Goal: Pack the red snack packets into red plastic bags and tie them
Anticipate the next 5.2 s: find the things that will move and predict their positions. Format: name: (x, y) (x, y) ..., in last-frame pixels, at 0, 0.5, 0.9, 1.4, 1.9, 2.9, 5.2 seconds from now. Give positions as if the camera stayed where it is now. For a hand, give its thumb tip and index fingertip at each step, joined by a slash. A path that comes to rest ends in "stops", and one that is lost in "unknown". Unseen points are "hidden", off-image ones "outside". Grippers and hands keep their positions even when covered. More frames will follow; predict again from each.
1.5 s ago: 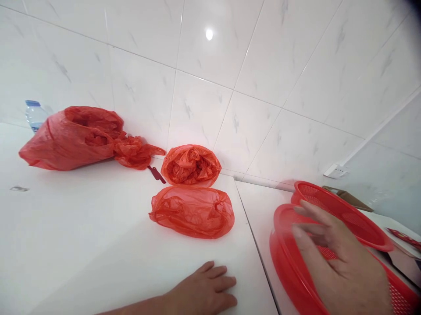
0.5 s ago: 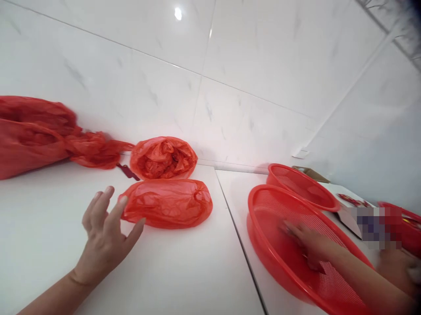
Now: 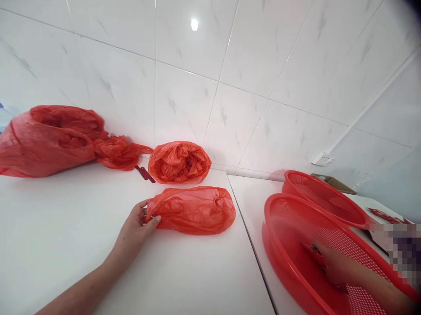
red plastic bag: (192, 210) (197, 221) (186, 221) (194, 217) (192, 217) (194, 218) (201, 238)
bunch of red and white snack packets: hidden hidden (200, 211) (197, 216) (197, 216) (197, 216) (203, 239)
left hand: (161, 213)/(154, 200) (162, 214)/(160, 205) (162, 216)/(162, 208) (164, 217)/(165, 210) (167, 217)/(164, 211) (167, 217)/(166, 211) (192, 212)/(196, 212)

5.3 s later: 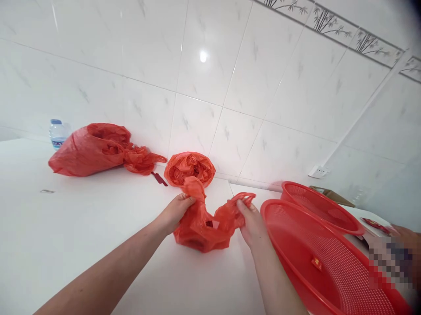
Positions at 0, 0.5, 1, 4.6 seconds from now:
red plastic bag: (207, 226) (210, 224) (207, 235) (82, 196)
left hand: (201, 198)/(203, 201) (194, 193)/(190, 195) unknown
right hand: (239, 200)/(234, 201) (250, 190)/(231, 193) (207, 217)/(208, 200) (226, 211)/(222, 211)

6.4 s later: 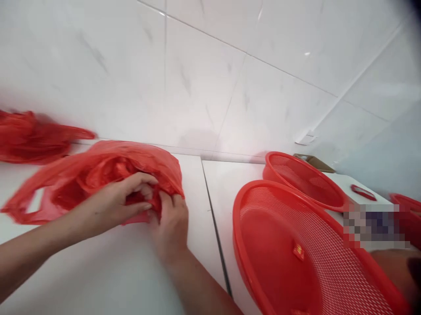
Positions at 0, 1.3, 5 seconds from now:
red plastic bag: hidden (163, 221) (119, 269)
red bag stuffed with crumpled plastic bags: (112, 179) (106, 151) (106, 151)
right hand: (153, 210)/(158, 193) (173, 237)/(177, 237) (164, 258)/(161, 244)

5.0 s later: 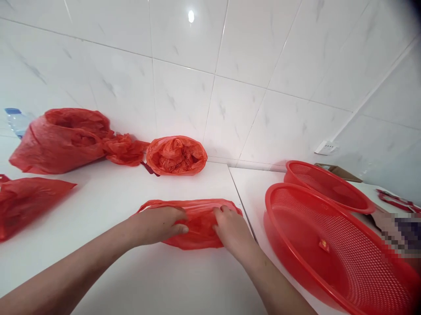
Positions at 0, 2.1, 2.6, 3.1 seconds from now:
red plastic bag: (196, 224) (208, 231) (196, 234) (210, 224)
small red and yellow snack packet: (324, 245) hidden (206, 229) (206, 229)
left hand: (184, 226)/(184, 228) (169, 214)/(168, 198) (166, 217)/(170, 203) (163, 220)/(171, 208)

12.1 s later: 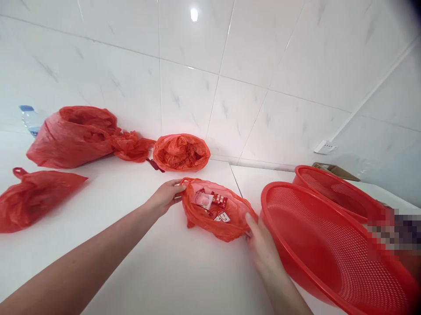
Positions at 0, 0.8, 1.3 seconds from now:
red plastic bag: (217, 210) (219, 188) (202, 195)
left hand: (190, 185)/(187, 180) (179, 134)/(176, 123) (188, 153)/(186, 159)

